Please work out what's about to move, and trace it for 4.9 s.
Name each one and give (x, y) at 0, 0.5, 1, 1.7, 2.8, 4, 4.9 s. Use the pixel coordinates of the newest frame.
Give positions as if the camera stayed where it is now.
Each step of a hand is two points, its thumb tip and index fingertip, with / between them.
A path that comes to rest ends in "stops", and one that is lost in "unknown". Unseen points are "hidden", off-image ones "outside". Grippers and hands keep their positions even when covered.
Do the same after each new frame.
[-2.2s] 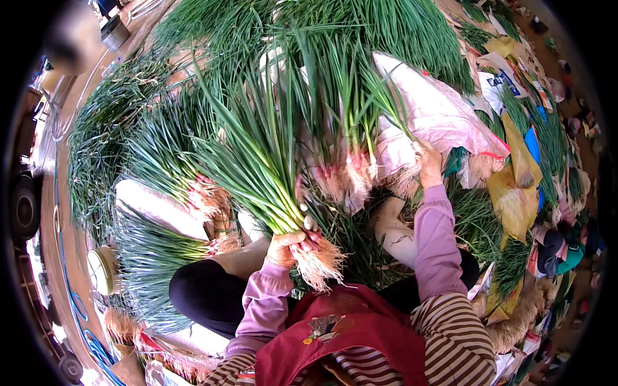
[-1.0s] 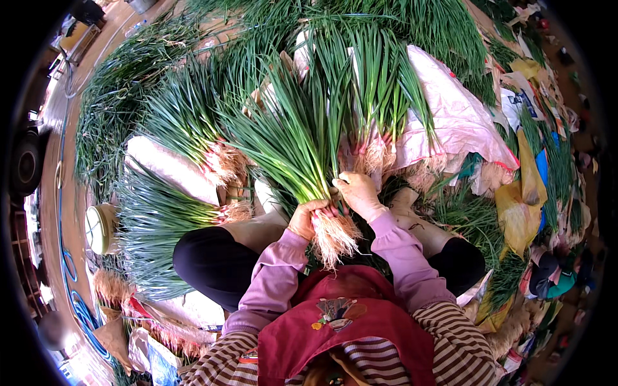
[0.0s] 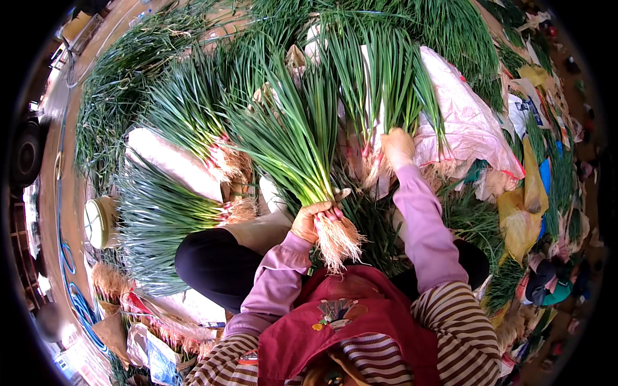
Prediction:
large bunch of green onions: (304, 159) (305, 164) (298, 169) (297, 166) (294, 165) (304, 158) (321, 158)
left hand: (328, 205)/(336, 193) (324, 209)/(329, 217) (321, 216)/(328, 214) (319, 210)/(329, 206) (317, 208)/(325, 210) (320, 206)/(328, 210) (337, 214)/(353, 201)
right hand: (382, 140)/(384, 146) (355, 184)/(353, 191) (337, 193)/(338, 196) (359, 156)/(361, 162) (339, 174)/(341, 177) (338, 185)/(346, 191) (426, 131)/(430, 129)

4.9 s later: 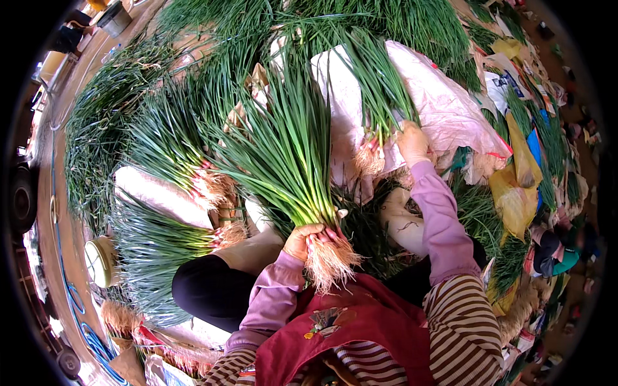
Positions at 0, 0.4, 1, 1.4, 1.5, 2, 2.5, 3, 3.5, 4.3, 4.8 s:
large bunch of green onions: (295, 176) (289, 177) (296, 171) (292, 169) (290, 171) (283, 173) (294, 177) (286, 188) (289, 189) (284, 176) (235, 183)
small bunch of green onions: hidden hidden hidden hidden hidden hidden hidden (333, 184) (349, 150) hidden hidden
single green onion: hidden (396, 90) (351, 147) hidden hidden hidden hidden hidden hidden hidden hidden
left hand: (319, 228)/(334, 212) (316, 228)/(331, 211) (322, 220)/(336, 220) (320, 221)/(332, 227) (322, 221)/(334, 227) (313, 223)/(325, 231) (315, 223)/(332, 224) (311, 233)/(329, 218) (324, 221)/(339, 210) (338, 225)/(339, 217) (271, 261)/(286, 239)
right hand: (400, 128)/(404, 125) (406, 117)/(410, 114) (358, 185)/(363, 189) (339, 199)/(342, 203) (343, 204)/(341, 204) (333, 211)/(331, 216) (382, 221)/(383, 214) (356, 206)/(346, 217) (380, 213)/(366, 200) (306, 147)/(302, 141) (379, 183)/(375, 182)

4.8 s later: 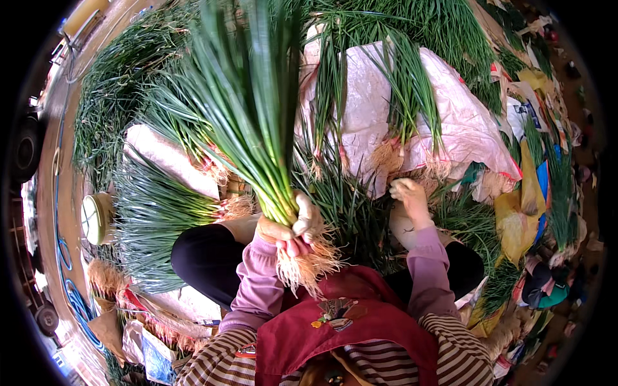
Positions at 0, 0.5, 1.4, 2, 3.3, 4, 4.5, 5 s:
large bunch of green onions: (263, 150) (274, 157) (284, 162) (260, 160) (258, 158) (277, 162) (289, 162) (301, 163)
single green onion: (321, 111) (321, 111) (321, 111) (321, 111) (321, 111) (320, 143) (328, 160) hidden
left hand: (285, 235)/(304, 215) (303, 203)/(312, 183) (307, 206)/(317, 200) (285, 208)/(293, 189) (285, 202)/(294, 187) (303, 200)/(315, 194) (316, 206)/(325, 205) (333, 206)/(341, 208)
right hand: (393, 181)/(389, 180) (342, 156)/(349, 158) (335, 178)/(333, 181) (327, 233)/(328, 224) (318, 204)/(324, 203) (325, 172)/(329, 176) (331, 178)/(336, 186) (332, 171)/(337, 179)

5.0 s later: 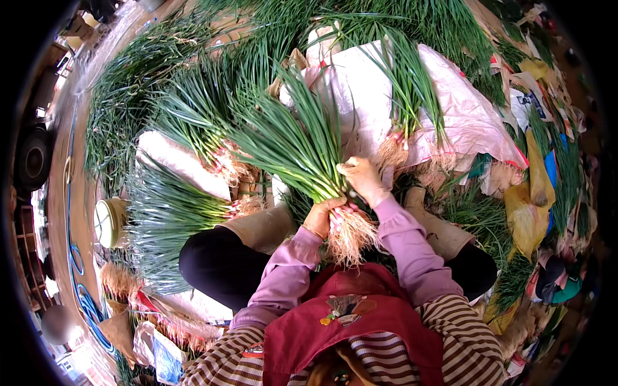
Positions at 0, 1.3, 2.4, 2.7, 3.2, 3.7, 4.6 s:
large bunch of green onions: (307, 159) (322, 155) (321, 150) (322, 156) (324, 158) (326, 154) (333, 157)
single green onion: hidden hidden (406, 117) (366, 150) (367, 154) hidden hidden
right hand: (338, 166)/(343, 173) (365, 175)/(364, 184) (401, 149)/(404, 147) (370, 183)/(368, 188) (369, 173)/(361, 179) (381, 201)/(383, 200) (370, 184)/(372, 189)

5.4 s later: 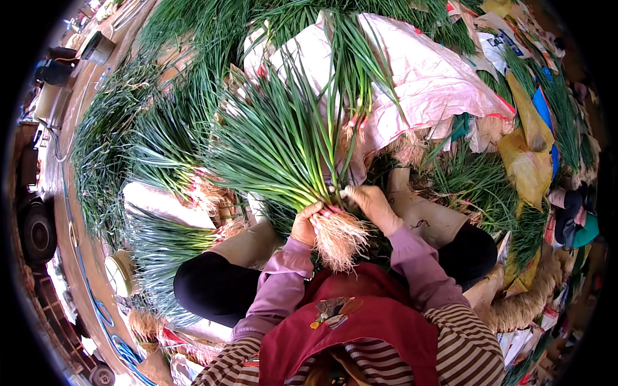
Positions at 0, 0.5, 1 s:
single green onion: (394, 96) (394, 96) (389, 79)
left hand: (316, 203)/(325, 212) (318, 206)/(327, 213) (319, 206)/(329, 191)
right hand: (344, 196)/(346, 202) (344, 182)/(345, 184) (393, 102)/(401, 103)

